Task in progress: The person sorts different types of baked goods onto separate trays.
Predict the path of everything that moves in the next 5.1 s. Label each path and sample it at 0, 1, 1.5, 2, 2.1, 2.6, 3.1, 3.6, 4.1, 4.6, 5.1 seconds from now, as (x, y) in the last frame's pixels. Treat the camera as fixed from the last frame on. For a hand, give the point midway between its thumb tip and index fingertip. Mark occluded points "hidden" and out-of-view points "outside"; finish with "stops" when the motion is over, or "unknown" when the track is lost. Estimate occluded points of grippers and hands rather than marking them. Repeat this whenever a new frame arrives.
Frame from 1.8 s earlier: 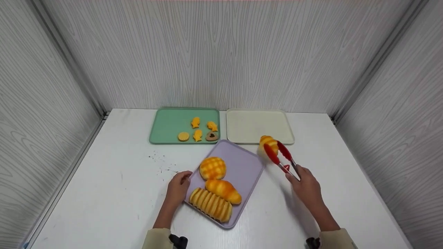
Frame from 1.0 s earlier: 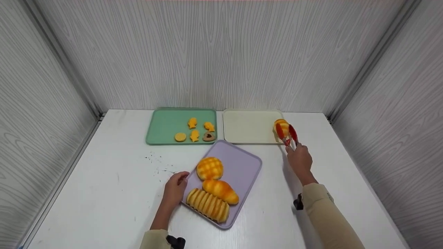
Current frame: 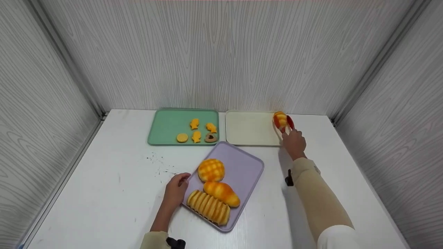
red-tipped metal tongs: (287, 129) (279, 156) (264, 190) (261, 207) (260, 207) (257, 206) (267, 203) (273, 194) (298, 164) (301, 151) (300, 148)
long golden croissant: (222, 193) (222, 193) (222, 193) (222, 193) (222, 193) (221, 191) (230, 187) (238, 174) (272, 142) (278, 135) (277, 133)
right hand: (285, 132) (278, 161) (268, 193) (268, 207) (266, 207) (263, 207) (273, 205) (279, 196) (301, 168) (304, 153) (303, 150)

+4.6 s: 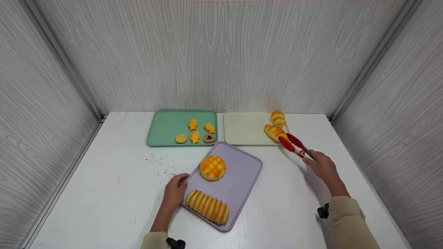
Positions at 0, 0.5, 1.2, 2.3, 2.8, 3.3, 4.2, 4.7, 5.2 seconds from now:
red-tipped metal tongs: (299, 149) (298, 147) (302, 146) (257, 177) (239, 179) (235, 178) (260, 147) (253, 138) (250, 129)
round crosshatched bun: (213, 168) (213, 168) (213, 168) (213, 168) (213, 168) (212, 168) (247, 133) (243, 126) (243, 118)
right hand: (302, 152) (301, 149) (305, 147) (261, 177) (243, 178) (238, 178) (261, 149) (254, 140) (250, 133)

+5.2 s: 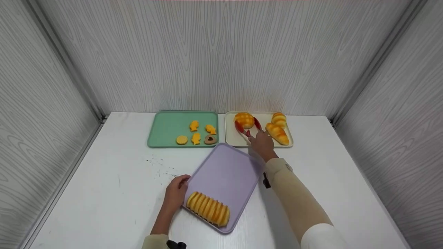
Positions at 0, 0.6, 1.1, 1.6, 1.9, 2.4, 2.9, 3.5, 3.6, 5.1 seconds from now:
red-tipped metal tongs: (251, 131) (254, 130) (255, 130) (257, 127) (257, 138) (254, 173) (246, 208) (244, 220) (244, 220) (273, 163)
long ridged bread loaf: (208, 209) (208, 209) (208, 209) (208, 209) (208, 209) (208, 209) (208, 209) (208, 209) (209, 208) (248, 145)
right hand: (251, 135) (253, 133) (255, 132) (257, 130) (259, 140) (258, 174) (252, 207) (250, 219) (250, 219) (277, 165)

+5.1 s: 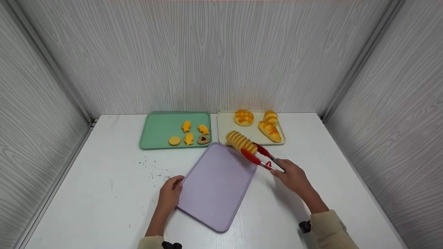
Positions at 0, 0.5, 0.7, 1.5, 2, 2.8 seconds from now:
red-tipped metal tongs: (266, 160) (259, 146) (258, 144) (263, 151) (288, 165) (293, 171)
long ridged bread loaf: (241, 143) (237, 135) stops
right hand: (270, 162) (261, 146) (261, 142) (267, 151) (288, 172) (293, 178)

